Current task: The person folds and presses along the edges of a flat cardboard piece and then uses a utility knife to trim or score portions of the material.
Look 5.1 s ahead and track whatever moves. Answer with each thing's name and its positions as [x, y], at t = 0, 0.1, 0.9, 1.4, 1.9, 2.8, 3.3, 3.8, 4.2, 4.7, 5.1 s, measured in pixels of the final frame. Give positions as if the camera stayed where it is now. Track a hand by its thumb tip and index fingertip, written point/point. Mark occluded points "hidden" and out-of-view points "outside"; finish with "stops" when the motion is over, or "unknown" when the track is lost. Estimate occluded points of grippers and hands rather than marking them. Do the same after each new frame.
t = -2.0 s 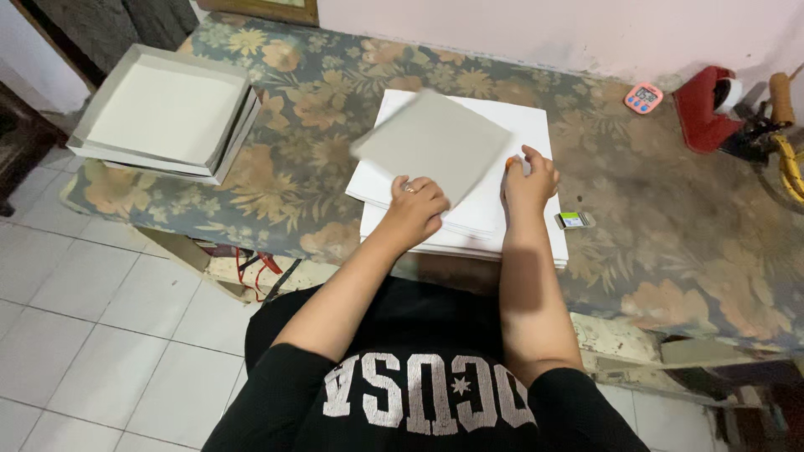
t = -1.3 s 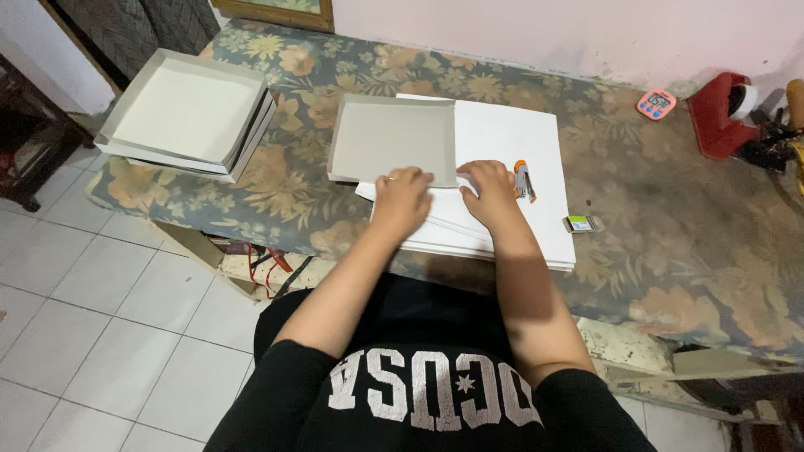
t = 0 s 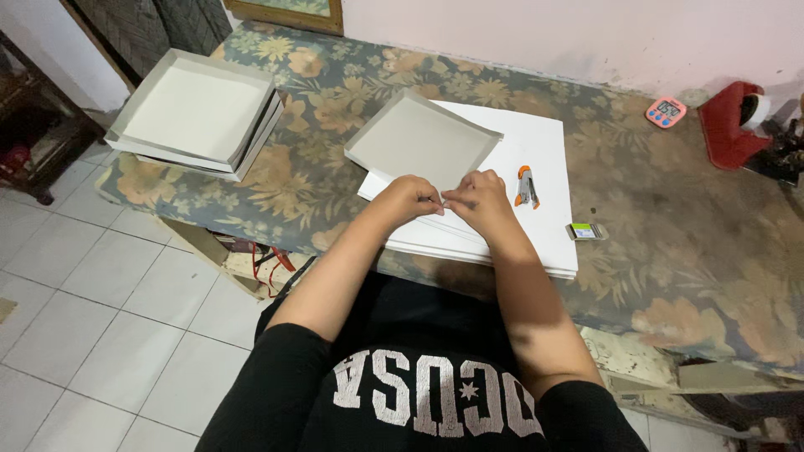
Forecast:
gray cardboard tray: [423, 146] [428, 143] [440, 145] [438, 145] [438, 143] [446, 149] [446, 152] [449, 153] [442, 146] [420, 138] [408, 151]
orange and gray stapler: [526, 187] [526, 187] [507, 183] [545, 173] [460, 178] [454, 191] [449, 192] [450, 192] [460, 190] [527, 184] [526, 198]
left hand: [439, 212]/[435, 208] [439, 214]/[435, 208] [431, 210]/[434, 207] [429, 208]/[434, 206] [433, 207]/[435, 203] [436, 210]/[435, 206] [435, 210]/[436, 203] [432, 223]/[442, 206] [437, 217]/[433, 203] [418, 206]/[438, 177] [427, 207]/[435, 194]
right hand: [446, 207]/[445, 195] [448, 207]/[447, 200] [493, 174]/[495, 167] [560, 171]/[542, 168] [450, 169]/[452, 170] [483, 177]/[460, 182] [475, 179]/[453, 187] [468, 176]/[452, 190] [485, 179]/[460, 181] [528, 182]/[538, 164] [469, 210]/[459, 202]

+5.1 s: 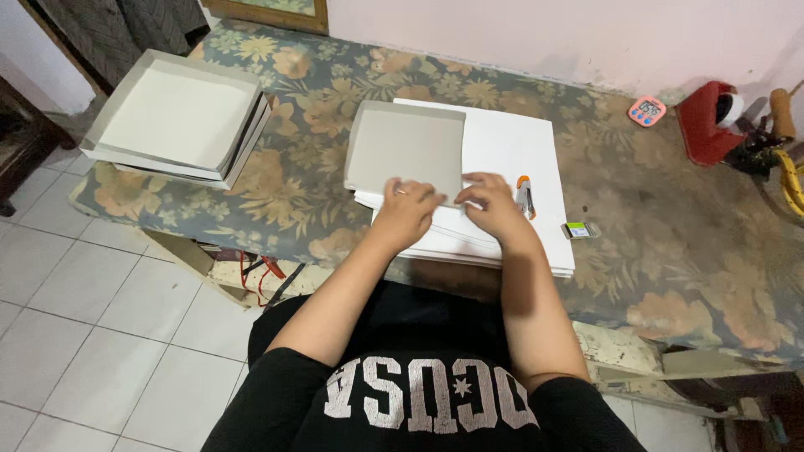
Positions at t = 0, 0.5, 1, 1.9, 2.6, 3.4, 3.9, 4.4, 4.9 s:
gray cardboard tray: [406, 152] [397, 152] [398, 151] [379, 152] [381, 154] [379, 155] [381, 158] [382, 156] [391, 153]
orange and gray stapler: [524, 197] [524, 197] [524, 197] [524, 197] [537, 185] [447, 184] [443, 182] [442, 185] [540, 171]
left hand: [426, 207]/[434, 195] [434, 217]/[434, 216] [434, 218]/[434, 216] [430, 201]/[424, 202] [429, 202]/[426, 203] [433, 199]/[428, 199] [430, 204]/[429, 200] [434, 215]/[438, 191] [440, 214]/[439, 204]
right hand: [468, 209]/[457, 202] [453, 217]/[453, 209] [453, 209]/[459, 209] [443, 206]/[433, 197] [530, 174]/[529, 180] [465, 172]/[449, 176] [443, 170]/[442, 181] [433, 173]/[440, 187] [543, 161]/[541, 158]

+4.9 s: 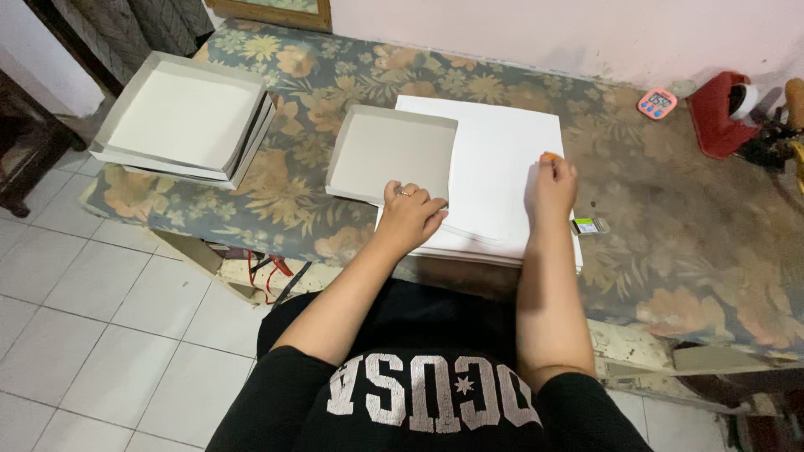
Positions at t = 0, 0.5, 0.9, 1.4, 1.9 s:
gray cardboard tray: [392, 156] [410, 160] [412, 167] [397, 176] [143, 78]
orange and gray stapler: [544, 169] [529, 192] stops
left hand: [443, 215]/[441, 206] [435, 217]/[449, 215] [384, 183]/[367, 161] [337, 204]/[336, 187] [165, 150]/[124, 143]
right hand: [547, 160]/[544, 156] [459, 216]/[455, 208] [459, 215]/[456, 209] [462, 215]/[444, 199] [468, 207]/[456, 193]

